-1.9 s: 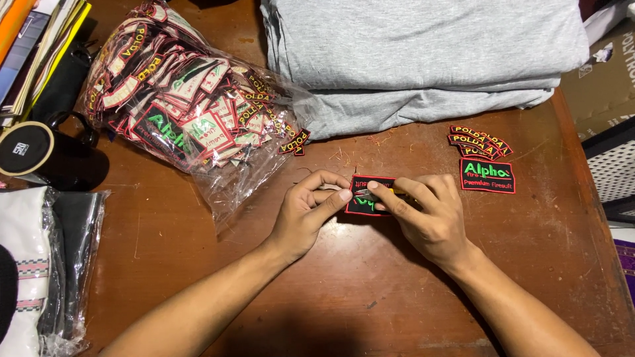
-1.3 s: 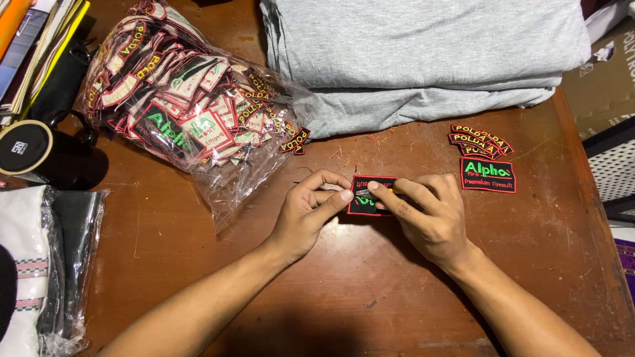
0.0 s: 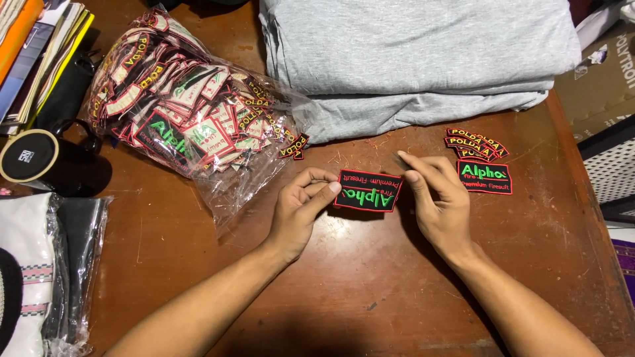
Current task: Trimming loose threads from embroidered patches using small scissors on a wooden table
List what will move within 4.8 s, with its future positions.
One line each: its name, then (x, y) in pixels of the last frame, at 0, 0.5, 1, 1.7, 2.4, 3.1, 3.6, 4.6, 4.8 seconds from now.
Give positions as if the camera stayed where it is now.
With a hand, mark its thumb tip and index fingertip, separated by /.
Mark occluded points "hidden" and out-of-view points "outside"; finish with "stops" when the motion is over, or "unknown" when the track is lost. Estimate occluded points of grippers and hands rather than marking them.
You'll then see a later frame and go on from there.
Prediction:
black embroidered Alpha patch with red border: (368, 191) (373, 185) (384, 209) (368, 189) (337, 165) (331, 174) (333, 178) (328, 175) (328, 175)
small yellow-handled thread snips: (413, 171) (418, 180) (426, 185) (406, 199) (384, 198) (388, 199) (385, 197) (376, 210) (378, 206)
left hand: (339, 186)/(340, 180) (340, 188)/(338, 161) (366, 220)/(366, 211) (367, 212)/(363, 214) (350, 191)/(352, 189) (353, 194)/(352, 190) (358, 197)/(359, 196) (352, 193)/(353, 194) (355, 194)/(353, 196)
right hand: (411, 170)/(403, 153) (395, 182)/(400, 195) (397, 185)/(401, 189) (385, 201)/(385, 204) (379, 205)/(373, 183) (379, 206)/(381, 187) (382, 202)/(380, 190) (384, 211)/(374, 205) (385, 212)/(378, 196)

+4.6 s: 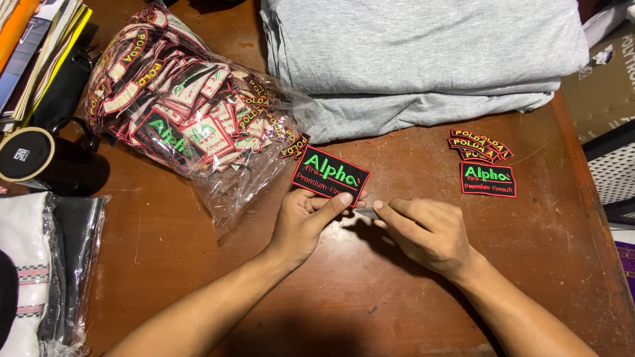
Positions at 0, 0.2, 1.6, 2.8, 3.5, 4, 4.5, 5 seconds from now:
black embroidered Alpha patch with red border: (330, 177) (330, 177) (335, 181) (338, 181) (335, 178) (343, 187) stops
small yellow-handled thread snips: (379, 213) (381, 209) (385, 199) (384, 199) (386, 205) (387, 195) stops
left hand: (355, 195)/(355, 196) (357, 197)/(355, 198) (360, 201)/(361, 198) (362, 201)/(363, 200) (353, 199)/(354, 197) (364, 207)/(366, 203) (362, 208)/(364, 204) (359, 208)/(363, 207)
right hand: (387, 214)/(377, 208) (388, 215)/(381, 198) (386, 204)/(381, 190) (384, 202)/(380, 191) (386, 211)/(379, 197) (386, 203)/(384, 184) (389, 195)/(391, 178) (387, 198)/(387, 180)

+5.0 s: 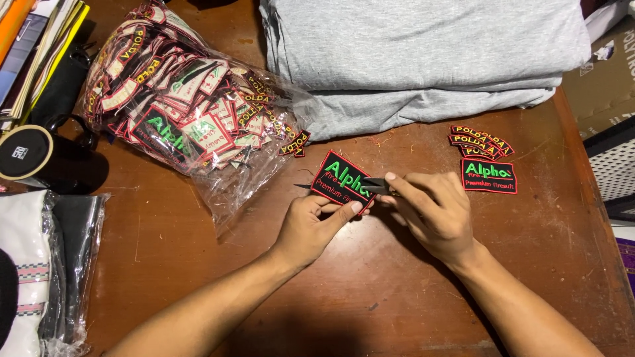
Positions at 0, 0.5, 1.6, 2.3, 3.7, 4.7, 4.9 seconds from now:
black embroidered Alpha patch with red border: (344, 184) (341, 182) (348, 177) (351, 180) (336, 184) (331, 183) (331, 183)
small yellow-handled thread snips: (389, 188) (389, 188) (396, 245) (397, 250) (416, 195) (388, 193) (387, 192)
left hand: (360, 205)/(363, 204) (364, 202)/(370, 198) (346, 193)/(363, 190) (342, 196)/(357, 205) (353, 197)/(351, 207) (354, 194)/(353, 192) (353, 194)/(353, 189)
right hand: (387, 195)/(388, 177) (389, 193)/(388, 176) (375, 226)/(378, 224) (372, 228)/(378, 226) (403, 218)/(399, 163) (383, 200)/(379, 180) (384, 201)/(378, 181)

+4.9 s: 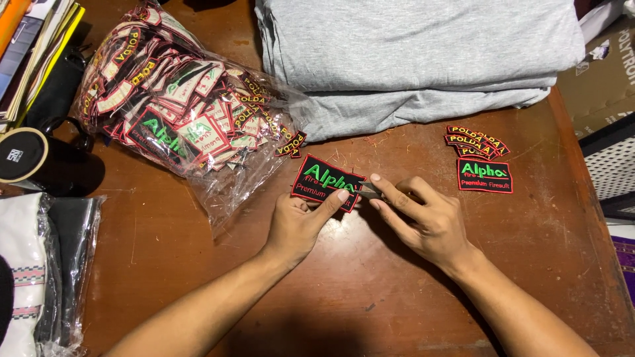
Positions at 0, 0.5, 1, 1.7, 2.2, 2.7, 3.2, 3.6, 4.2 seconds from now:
black embroidered Alpha patch with red border: (327, 183) (328, 186) (329, 194) (328, 197) (327, 195) (328, 195) (319, 195) (333, 198) (363, 222)
small yellow-handled thread snips: (383, 192) (386, 194) (383, 197) (385, 197) (388, 195) (388, 194) (379, 202) (389, 212) (412, 208)
left hand: (349, 194)/(350, 189) (354, 196)/(353, 192) (355, 200)/(354, 191) (352, 199)/(353, 196) (356, 197)/(356, 197) (352, 200)/(351, 197) (350, 196)/(346, 190) (355, 211)/(346, 203) (361, 212)/(364, 193)
right hand: (380, 201)/(374, 181) (381, 199)/(374, 184) (379, 202)/(371, 186) (388, 205)/(371, 191) (387, 204)/(380, 185) (378, 202)/(371, 184) (376, 212)/(370, 192) (361, 220)/(358, 211) (389, 212)/(388, 214)

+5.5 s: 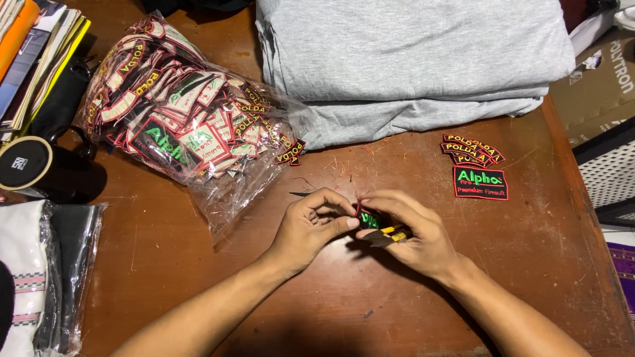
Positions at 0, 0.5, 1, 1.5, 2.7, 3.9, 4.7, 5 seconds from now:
black embroidered Alpha patch with red border: (371, 218) (373, 219) (382, 214) (369, 205) (371, 203) (372, 204) (374, 209) (373, 213)
small yellow-handled thread snips: (388, 236) (391, 245) (387, 251) (394, 210) (382, 204) (382, 207) (402, 189) (389, 203)
left hand: (357, 220)/(354, 205) (358, 224)/(361, 210) (360, 230)/(365, 221) (344, 209)/(346, 201) (345, 210)/(350, 205) (346, 212)/(352, 207) (347, 207)/(347, 196) (348, 209)/(345, 203)
right hand: (359, 232)/(362, 205) (365, 227)/(362, 218) (380, 228)/(365, 220) (377, 208)/(376, 192) (371, 213)/(370, 198) (374, 215)/(369, 200) (390, 196)/(384, 176) (383, 207)/(382, 186)

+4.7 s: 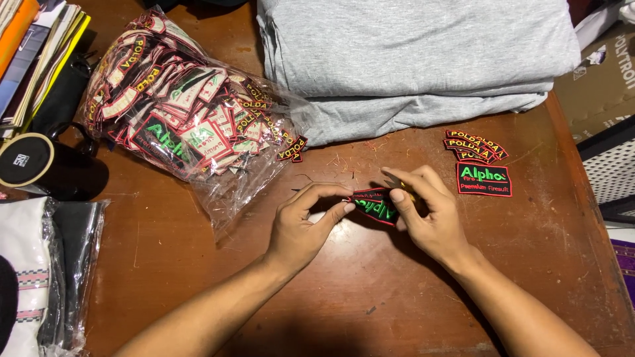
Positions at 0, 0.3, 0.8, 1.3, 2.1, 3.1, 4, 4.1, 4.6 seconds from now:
black embroidered Alpha patch with red border: (377, 205) (376, 209) (373, 198) (374, 198) (373, 201) (373, 202) (374, 221) stops
small yellow-handled thread snips: (405, 185) (392, 199) (389, 202) (384, 205) (383, 207) (383, 208) (386, 200) stops
left hand: (349, 203)/(350, 192) (351, 205)/(348, 199) (341, 200)/(343, 196) (345, 205)/(349, 204) (346, 206)/(352, 207) (347, 207)/(352, 207) (350, 206)/(354, 195) stops
right hand: (393, 192)/(387, 172) (386, 203)/(385, 182) (381, 213)/(380, 190) (375, 217)/(369, 200) (375, 217)/(368, 202) (374, 217)/(370, 202) (378, 210)/(376, 192) (379, 209)/(377, 195) (382, 206)/(380, 192)

